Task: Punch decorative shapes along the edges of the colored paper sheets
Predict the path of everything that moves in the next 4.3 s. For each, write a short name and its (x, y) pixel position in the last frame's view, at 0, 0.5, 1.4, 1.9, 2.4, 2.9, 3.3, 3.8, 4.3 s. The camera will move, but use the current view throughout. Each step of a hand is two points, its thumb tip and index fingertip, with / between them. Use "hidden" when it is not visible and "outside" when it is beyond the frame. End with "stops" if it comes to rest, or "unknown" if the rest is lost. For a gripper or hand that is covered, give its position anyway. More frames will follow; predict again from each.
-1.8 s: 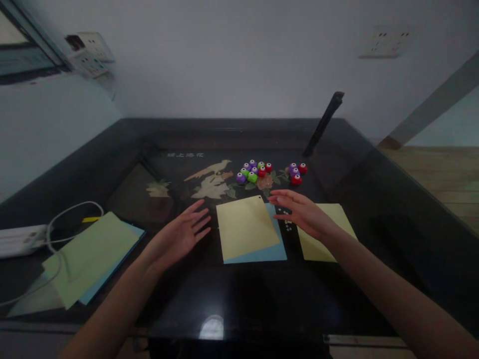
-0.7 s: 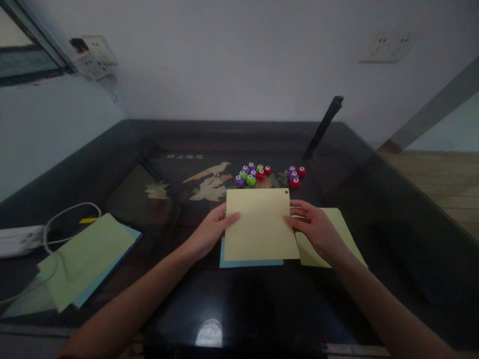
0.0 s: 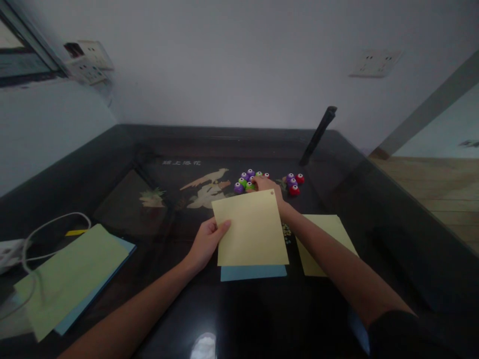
yellow paper sheet: (250, 227) (252, 231) (253, 237) (255, 242) (255, 241) (258, 245) stops
purple craft punch: (239, 187) (239, 187) (239, 187) (237, 190) (281, 195) (306, 216) (308, 215) (305, 218) (304, 219)
left hand: (233, 221)/(235, 221) (236, 225)/(238, 225) (238, 228)/(239, 229) (238, 232)/(240, 232) (239, 233)/(241, 232) (245, 234)/(243, 237) (246, 231)/(243, 234) (249, 232)/(245, 235) (249, 232)/(245, 237)

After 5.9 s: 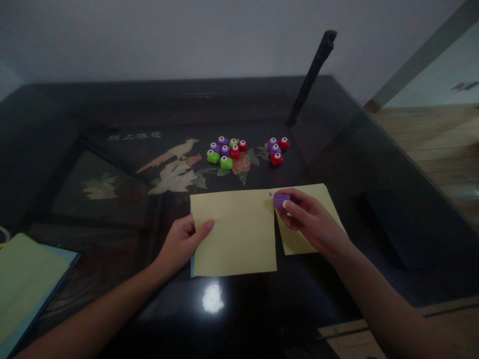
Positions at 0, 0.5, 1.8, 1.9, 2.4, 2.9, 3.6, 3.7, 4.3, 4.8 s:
right hand: (281, 202)/(275, 197) (276, 206)/(274, 199) (272, 207)/(272, 201) stops

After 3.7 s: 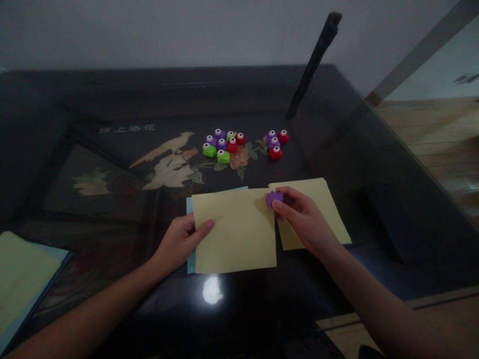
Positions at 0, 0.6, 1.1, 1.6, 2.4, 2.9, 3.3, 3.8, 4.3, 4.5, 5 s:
yellow paper sheet: (235, 230) (235, 230) (235, 230) (236, 230) (239, 236) (237, 233) (235, 233) (230, 230) (223, 221) (217, 218) (222, 217)
purple craft punch: (275, 199) (275, 199) (275, 199) (274, 199) (272, 202) (271, 200) (273, 199) (276, 195) (281, 192) (283, 190) (287, 188)
left hand: (215, 223)/(219, 227) (215, 224)/(219, 227) (216, 224)/(219, 228) (216, 225)/(220, 229) (219, 229)/(224, 234) (217, 226)/(223, 232) (216, 225)/(220, 229) (212, 221)/(215, 225) (203, 212)/(207, 212) (199, 207)/(202, 205) (204, 208)/(208, 203)
right hand: (269, 202)/(268, 196) (269, 203)/(271, 197) (269, 202)/(271, 196) (268, 201)/(271, 194) (266, 205)/(267, 197) (266, 205)/(266, 196) (268, 203)/(267, 195) (278, 191)/(268, 193) (287, 183)/(273, 193) (290, 181)/(274, 191) (288, 182)/(280, 176)

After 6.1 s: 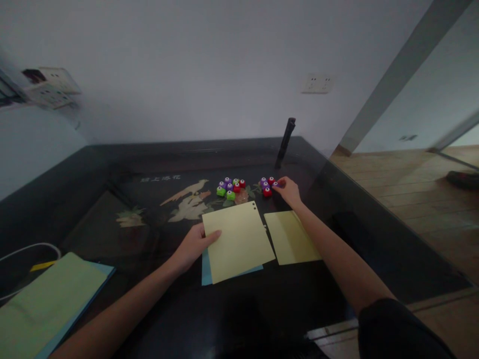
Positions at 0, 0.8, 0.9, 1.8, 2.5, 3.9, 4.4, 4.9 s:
yellow paper sheet: (236, 239) (239, 241) (239, 243) (297, 233) stops
left hand: (223, 231)/(226, 226) (224, 235)/(229, 227) (226, 236)/(231, 229) (278, 265)/(285, 254) (281, 275)/(289, 261) (321, 287)/(318, 262) (211, 226)/(215, 220) (209, 241)/(207, 224)
right hand: (274, 187)/(277, 184) (268, 204)/(267, 206) (264, 221)/(263, 222) (312, 225)/(313, 224) (316, 224)/(317, 213) (293, 206)/(291, 209) (287, 209)/(285, 212) (260, 263)/(249, 238)

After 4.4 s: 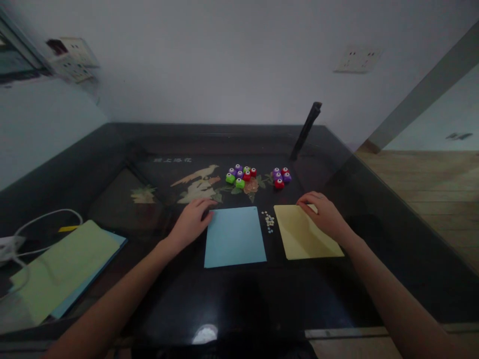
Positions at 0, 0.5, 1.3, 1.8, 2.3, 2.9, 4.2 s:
blue paper sheet: (234, 235) (234, 235) (233, 231) (235, 236) (221, 232) (239, 234) (226, 220)
left hand: (217, 212)/(221, 206) (214, 226)/(214, 209) (212, 218)/(215, 205) (212, 214)/(210, 212) (206, 209)/(205, 207) (216, 214)/(213, 215) (205, 206)/(209, 203)
right hand: (299, 203)/(296, 206) (264, 254)/(255, 228) (259, 247)/(254, 231) (264, 233)/(260, 227) (258, 248)/(252, 234) (265, 230)/(267, 236) (241, 188)/(243, 184)

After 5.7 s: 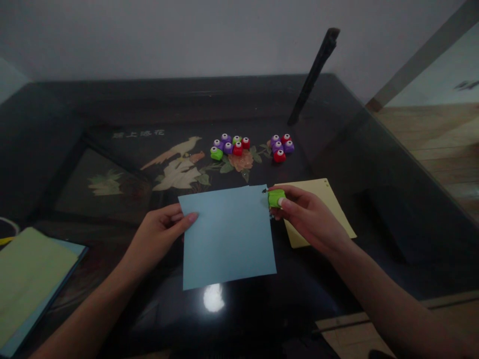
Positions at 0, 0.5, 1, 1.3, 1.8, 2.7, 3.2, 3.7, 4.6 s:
blue paper sheet: (228, 235) (230, 237) (230, 233) (230, 236) (230, 235) (232, 236) (233, 236) (237, 228) (242, 233)
left hand: (199, 216)/(202, 213) (203, 219)/(206, 214) (202, 219)/(202, 219) (204, 220)/(204, 221) (204, 220)/(206, 218) (207, 222)/(210, 217) (207, 222)/(209, 220) (212, 224)/(214, 227) (214, 225)/(211, 233)
right hand: (276, 200)/(268, 192) (270, 210)/(268, 195) (268, 209)/(268, 201) (267, 212)/(266, 200) (266, 212)/(265, 199) (266, 210)/(270, 202) (266, 210)/(271, 204) (269, 204)/(273, 195) (267, 203)/(269, 193)

